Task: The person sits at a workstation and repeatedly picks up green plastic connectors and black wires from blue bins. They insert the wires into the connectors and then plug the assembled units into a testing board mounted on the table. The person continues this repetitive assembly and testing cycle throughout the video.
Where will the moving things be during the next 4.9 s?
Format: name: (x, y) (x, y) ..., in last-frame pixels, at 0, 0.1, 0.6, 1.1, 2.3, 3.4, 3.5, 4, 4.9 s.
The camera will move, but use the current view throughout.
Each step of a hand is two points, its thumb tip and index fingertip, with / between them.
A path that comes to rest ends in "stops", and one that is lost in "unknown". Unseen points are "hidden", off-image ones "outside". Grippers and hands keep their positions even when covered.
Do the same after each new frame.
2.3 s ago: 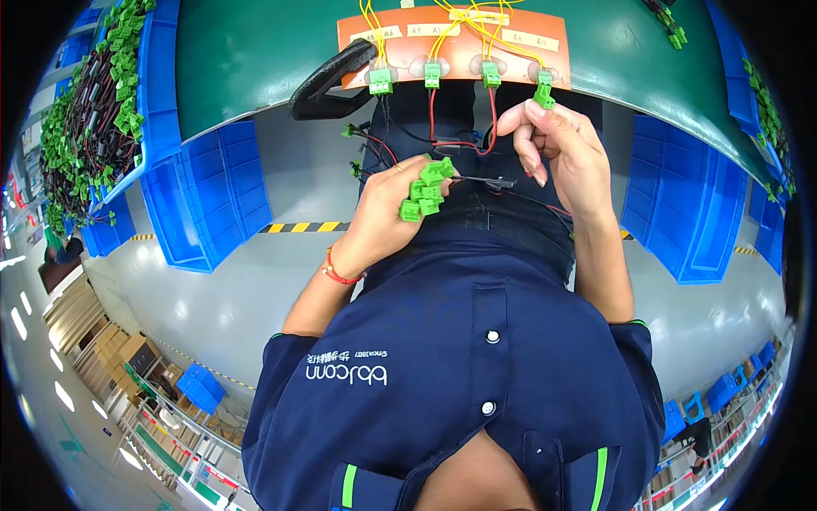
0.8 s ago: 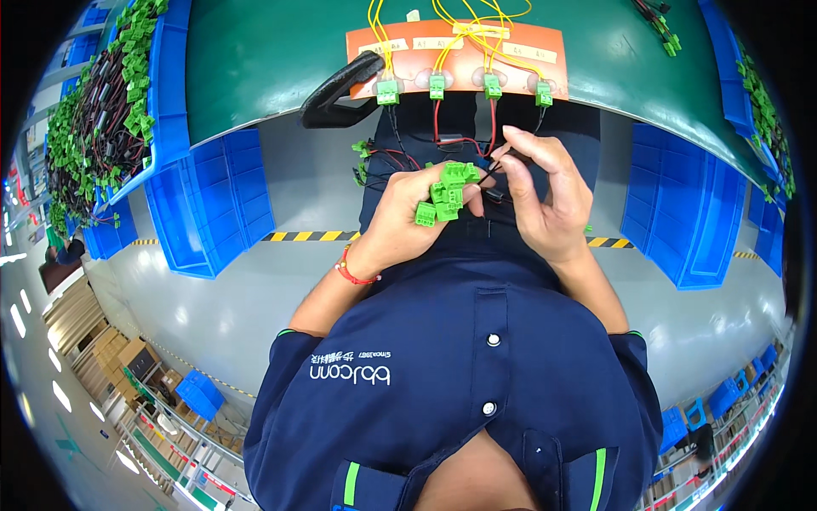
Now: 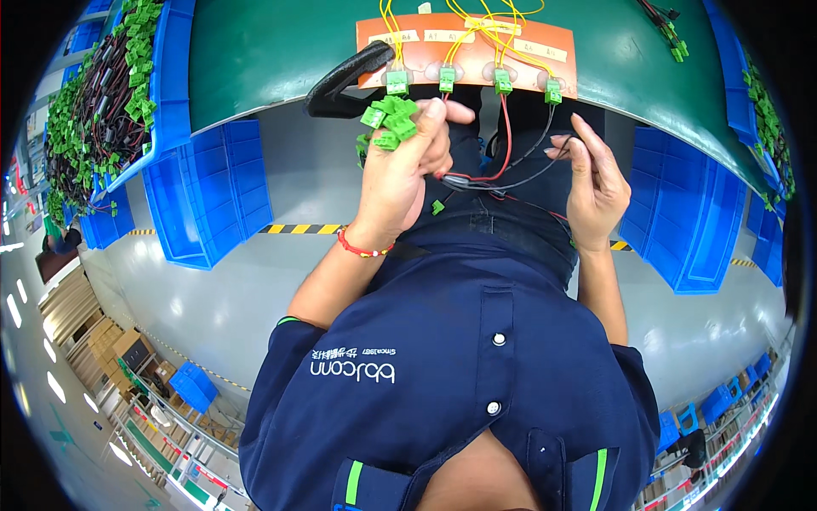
bunch of wire harnesses with green connectors: (389, 124) (389, 127) (336, 209) (217, 273) (367, 149) (365, 128) (366, 128) (365, 121) (365, 156)
red and black wire harness with green connectors: (460, 180) (453, 186) (425, 206) (300, 273) hidden hidden hidden hidden hidden
red and black wire harness with green connectors: hidden hidden (453, 152) (442, 203) (460, 170) (439, 144) (440, 145) (443, 152) (431, 157)
left hand: (431, 102)/(466, 120) (430, 110)/(458, 133) (368, 214)/(383, 228) (221, 309)/(232, 299) (399, 137)/(431, 135) (399, 111)/(420, 109) (400, 109)/(421, 108) (400, 101)/(422, 101) (398, 146)/(408, 129)
right hand: (571, 143)/(572, 116) (551, 142)/(549, 117) (455, 188)/(448, 151) (439, 220)/(456, 207) (499, 123)/(466, 121) (447, 100)/(422, 107) (475, 99)/(440, 114) (463, 116)/(450, 164) (457, 89)/(444, 139)

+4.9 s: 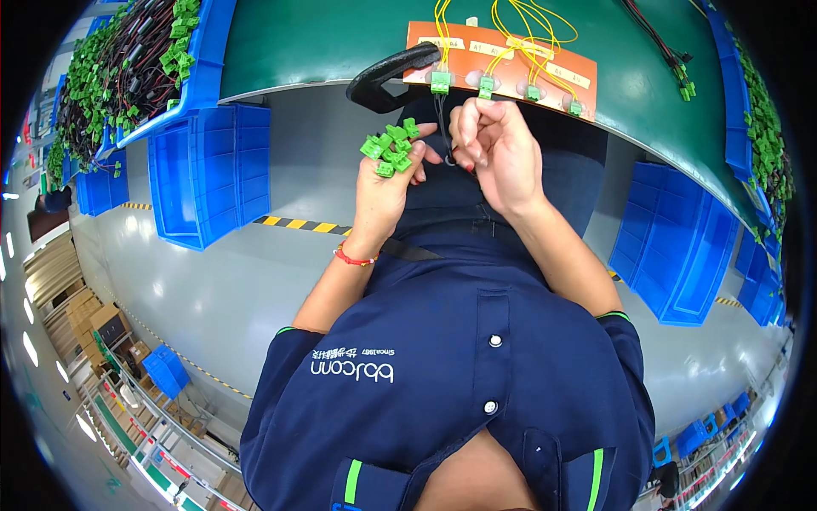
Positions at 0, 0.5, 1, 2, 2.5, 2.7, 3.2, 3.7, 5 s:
bunch of wire harnesses with green connectors: (391, 148) (418, 139) (416, 143) (412, 157) (416, 164) (418, 162) (416, 161) (415, 163) (401, 160)
red and black wire harness with green connectors: (456, 157) (467, 135) (461, 156) (472, 163) (469, 159) (469, 157) (471, 163) (468, 177) (481, 148)
left hand: (424, 142)/(434, 129) (460, 143)/(469, 127) (458, 168)/(461, 158) (452, 181)/(458, 168) (453, 186)/(457, 173) (457, 182)/(460, 171) (453, 184)/(455, 174) (451, 189)/(449, 179) (435, 165)/(441, 172)
right hand: (490, 98)/(472, 140) (510, 120)/(484, 128) (502, 144)/(478, 154) (577, 146)/(546, 135) (543, 123)/(512, 148) (535, 118)/(506, 145) (533, 109)/(499, 128) (556, 183)/(547, 174) (568, 137)/(548, 142)

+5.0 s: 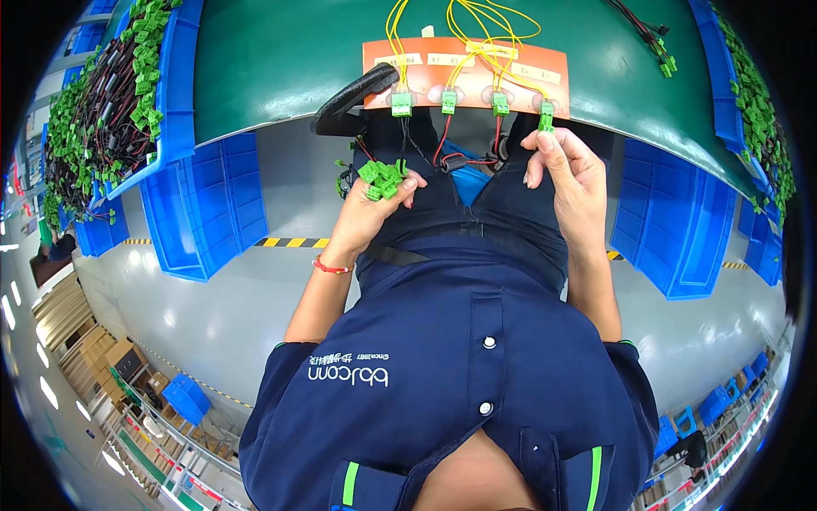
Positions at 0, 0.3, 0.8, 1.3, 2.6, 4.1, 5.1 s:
bunch of wire harnesses with green connectors: (380, 180) (387, 192) (395, 198) (337, 156) (58, 373) hidden hidden
red and black wire harness with green connectors: (454, 162) (454, 154) (452, 146) (452, 155) hidden hidden hidden
left hand: (415, 181)/(422, 186) (424, 202)/(429, 211) (428, 216)/(438, 220) (368, 140)/(387, 131) (44, 366)/(29, 342) (178, 136)/(182, 114) (423, 169)/(442, 159)
right hand: (544, 139)/(524, 145) (541, 125)/(521, 122) (549, 191)/(522, 189) (617, 171)/(576, 171) (441, 227)/(425, 224) unknown

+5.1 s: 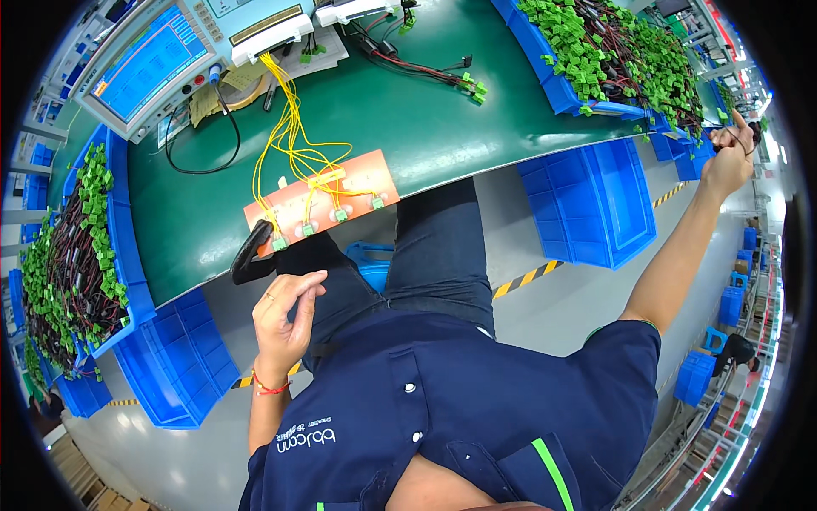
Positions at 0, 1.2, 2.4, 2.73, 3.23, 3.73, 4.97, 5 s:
left hand: (313, 286)/(322, 274) (338, 288)/(350, 277) (349, 291)/(359, 277) (349, 290)/(356, 275) (354, 282)/(359, 271) (364, 284)/(369, 273) (371, 285)/(375, 272) (373, 283)/(377, 271)
right hand: (745, 129)/(731, 107) (608, 89)/(610, 64) (620, 73)/(609, 34) (625, 59)/(605, 32) (589, 18)/outside (590, 16)/outside (614, 19)/outside (611, 21)/outside

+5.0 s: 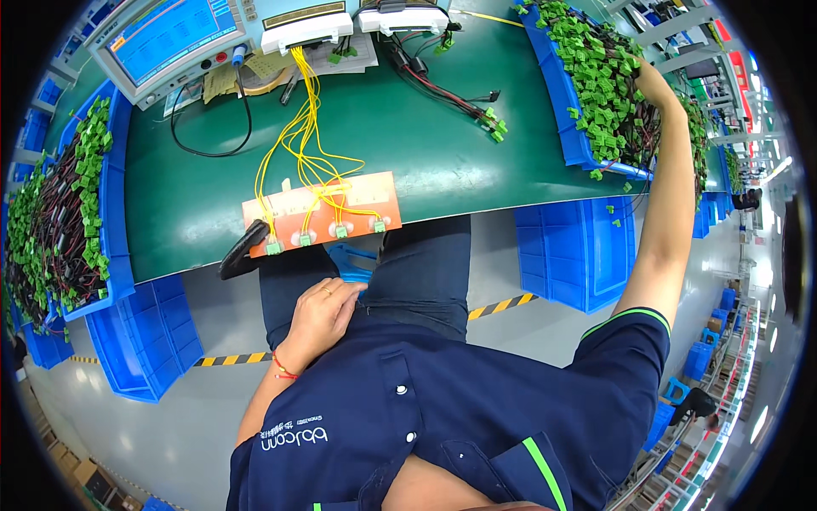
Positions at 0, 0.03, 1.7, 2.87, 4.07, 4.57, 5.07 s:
red and black wire harness with green connectors: hidden hidden hidden (622, 51) hidden (694, 305) (410, 306)
left hand: (354, 298)/(361, 287) (357, 297)/(364, 286) (377, 296)/(385, 287) (361, 297)/(366, 288) (371, 297)/(378, 288) (399, 302)/(413, 289) (390, 310)/(400, 276)
right hand: (643, 80)/(630, 55) (640, 81)/(629, 56) (698, 47)/(699, 31) (613, 55)/(615, 41) unknown

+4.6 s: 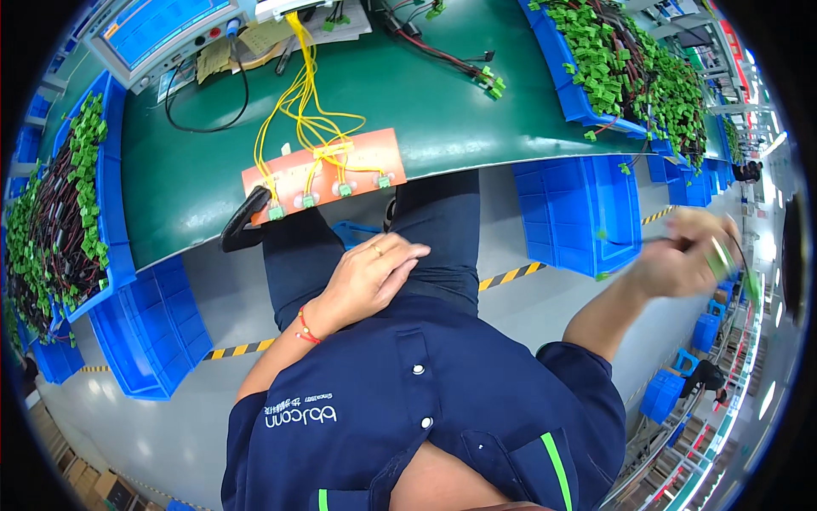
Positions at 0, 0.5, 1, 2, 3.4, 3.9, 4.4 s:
red and black wire harness with green connectors: (709, 249) (420, 264) (376, 257) (317, 252) (319, 262) (328, 248) (337, 278)
left hand: (408, 263)/(422, 248) (400, 271)/(408, 234) (335, 322)/(341, 300) (290, 242)/(294, 249) (278, 232)/(297, 234) (343, 252)/(343, 236) (352, 278)/(355, 284)
right hand: (721, 252)/(708, 231) (401, 267)/(406, 256) (413, 237)/(404, 230) (321, 223)/(309, 223) (336, 209)/(322, 218) (359, 245)/(348, 265) (400, 212)/(386, 204)

